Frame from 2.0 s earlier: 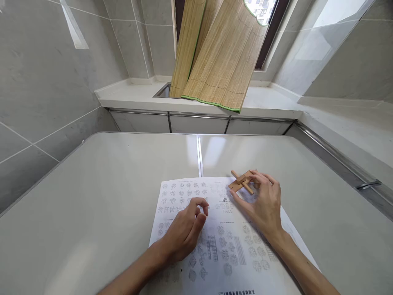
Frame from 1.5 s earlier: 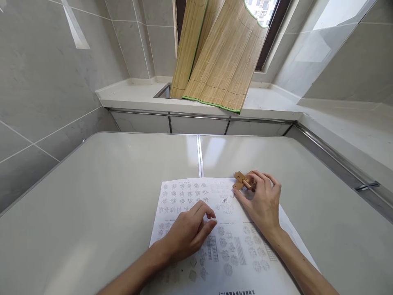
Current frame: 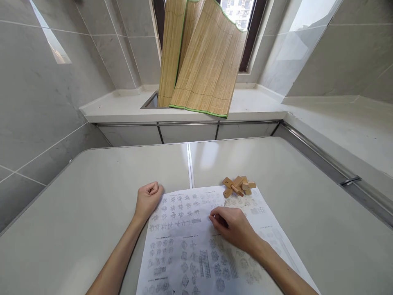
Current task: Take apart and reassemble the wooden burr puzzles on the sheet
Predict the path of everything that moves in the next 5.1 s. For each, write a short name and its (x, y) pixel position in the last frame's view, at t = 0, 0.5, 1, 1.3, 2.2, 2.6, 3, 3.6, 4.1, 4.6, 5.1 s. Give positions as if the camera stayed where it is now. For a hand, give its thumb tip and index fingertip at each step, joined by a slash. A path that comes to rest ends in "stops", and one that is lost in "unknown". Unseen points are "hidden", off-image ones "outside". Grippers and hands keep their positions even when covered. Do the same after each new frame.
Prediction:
light wooden burr puzzle marked block: (247, 186) (247, 186) (247, 186) (247, 186) (247, 186) (247, 186) (246, 185) (259, 180) (215, 211) (208, 211) (207, 215)
left hand: (161, 188)/(148, 194) (165, 187)/(150, 194) (164, 188)/(152, 195) (164, 189)/(152, 196) (166, 188)/(154, 194) (165, 188)/(154, 194) (165, 189)/(154, 196) (170, 198)/(161, 207) (207, 228)/(201, 208) (208, 228)/(204, 200) (206, 228)/(205, 206)
right hand: (213, 215)/(213, 221) (214, 213)/(213, 219) (213, 215)/(214, 220) (213, 216)/(214, 222) (219, 207)/(222, 216) (261, 181)/(259, 189) (253, 180)/(253, 184) (267, 181)/(267, 181) (224, 211)/(222, 209) (214, 219)/(213, 211) (215, 214)/(214, 211)

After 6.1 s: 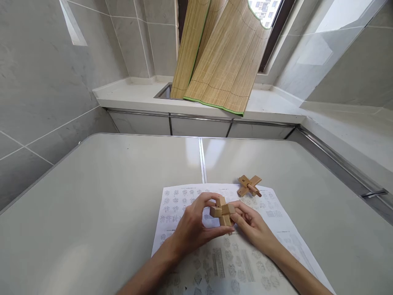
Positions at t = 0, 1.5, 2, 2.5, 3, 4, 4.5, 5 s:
light wooden burr puzzle marked block: (222, 211) (226, 212) (226, 209) (229, 201) (228, 200) (227, 201) (222, 204) (221, 205)
light wooden notched block: hidden (224, 211) (220, 210) (199, 189) (191, 193) (186, 188) (186, 188) hidden
light wooden notched block: hidden hidden hidden (226, 205) (226, 205) (225, 209) (211, 205) (212, 207)
left hand: (234, 235)/(221, 201) (237, 237)/(220, 196) (232, 226)/(222, 199) (207, 197)/(198, 180) (193, 202)/(194, 185) (223, 218)/(219, 221) (211, 211)/(204, 220) (199, 191)/(194, 182)
right hand: (231, 211)/(226, 214) (235, 205)/(229, 208) (235, 207)/(230, 207) (240, 200)/(235, 202) (240, 200)/(235, 204) (232, 207)/(230, 204) (225, 214)/(232, 214) (224, 217)/(231, 218)

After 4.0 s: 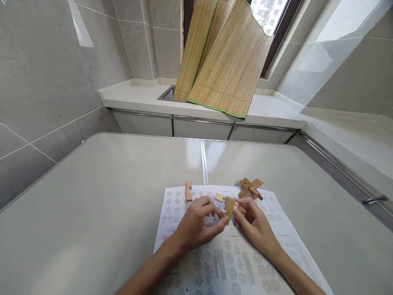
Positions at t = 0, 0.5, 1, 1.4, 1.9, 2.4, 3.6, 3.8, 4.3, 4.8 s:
light wooden burr puzzle marked block: (229, 203) (224, 206) (222, 207) (221, 207) (220, 210) (216, 212) (189, 197) (185, 195) stops
light wooden notched block: (189, 191) (189, 191) hidden hidden hidden (205, 212) (177, 196) (173, 194) stops
light wooden notched block: (226, 211) (212, 207) (213, 209) (213, 207) (213, 210) (209, 211) (183, 197) (179, 194) stops
left hand: (225, 220)/(221, 223) (213, 212)/(206, 221) (201, 193)/(196, 184) (213, 212)/(212, 190) (219, 233)/(221, 193) (217, 230)/(221, 198) (204, 203)/(202, 188) (222, 225)/(224, 225) (215, 225)/(215, 232) (213, 224)/(214, 232)
right hand: (233, 209)/(232, 206) (226, 216)/(234, 217) (226, 219)/(233, 220) (226, 219)/(226, 212) (225, 223)/(220, 215) (228, 221)/(218, 218) (229, 218)/(221, 215) (229, 217)/(222, 216) stops

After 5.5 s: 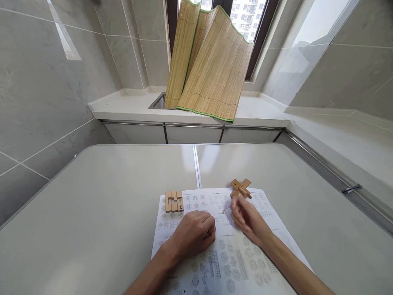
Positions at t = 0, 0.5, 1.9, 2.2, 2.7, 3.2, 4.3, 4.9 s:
dark wooden burr puzzle base slat: (241, 188) (241, 189) (211, 224) (210, 221) (210, 218) (210, 218) (216, 216) (214, 201)
dark wooden slotted crosspiece: hidden hidden (215, 227) (214, 223) (215, 221) (215, 221) (215, 208) (219, 199)
left hand: (208, 227)/(208, 235) (208, 227)/(207, 235) (226, 251)/(220, 203) (225, 252)/(216, 200) (223, 251)/(216, 198) (224, 251)/(216, 198) (224, 234)/(224, 206) (220, 223)/(222, 217)
right hand: (237, 194)/(234, 209) (250, 188)/(251, 204) (222, 220)/(223, 227) (223, 214)/(221, 218) (223, 214)/(221, 218) (222, 217)/(220, 218) (224, 212)/(225, 214) (227, 205)/(227, 206)

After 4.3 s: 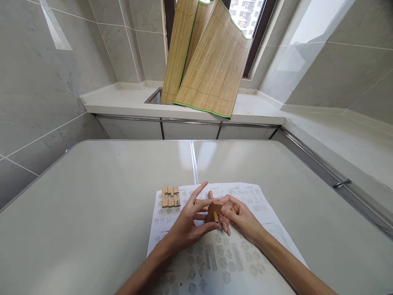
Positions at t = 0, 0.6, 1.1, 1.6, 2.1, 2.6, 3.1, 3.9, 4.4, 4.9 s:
dark wooden burr puzzle base slat: (212, 211) (211, 196) (218, 187) (214, 192) (212, 198) (211, 199) (219, 209) (221, 213) (220, 214) (218, 214)
dark wooden notched slat: (214, 212) (215, 211) (201, 199) (197, 207) (196, 209) (197, 197) stops
dark wooden slotted crosspiece: (212, 202) (216, 194) (221, 191) (218, 196) (216, 200) (215, 202) (214, 211) (218, 215) (220, 216) (223, 215)
left hand: (221, 228)/(221, 200) (217, 217)/(219, 211) (202, 201)/(202, 199) (198, 200)/(198, 192) (197, 201)/(198, 196) (201, 202)/(201, 187) (198, 208)/(207, 207) (203, 210)/(211, 208) (205, 211)/(213, 208) (208, 212)/(214, 206)
right hand: (221, 206)/(222, 209) (224, 200)/(224, 201) (230, 193)/(231, 196) (227, 197)/(228, 199) (226, 201)/(226, 202) (225, 201)/(225, 202) (227, 202)/(219, 201) (230, 214)/(215, 208) (231, 211)/(214, 208) (230, 211)/(217, 207)

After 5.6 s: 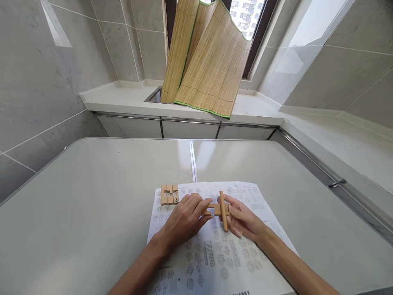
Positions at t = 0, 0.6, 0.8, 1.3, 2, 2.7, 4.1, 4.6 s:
dark wooden slotted crosspiece: (223, 211) (227, 206) (227, 207) (227, 208) (228, 211) (228, 212) (229, 211) (235, 210)
left hand: (211, 214)/(213, 203) (211, 213)/(211, 203) (211, 213)/(211, 203) (210, 213)/(210, 205) (214, 216)/(211, 210) (213, 215)/(211, 210) (214, 220)/(210, 213) (210, 213)/(208, 208)
right hand: (227, 206)/(219, 206) (228, 204)/(223, 204) (228, 205)/(222, 204) (228, 207)/(223, 204) (231, 208)/(224, 206) (230, 208)/(219, 204) (229, 209)/(227, 206) (231, 204)/(230, 208)

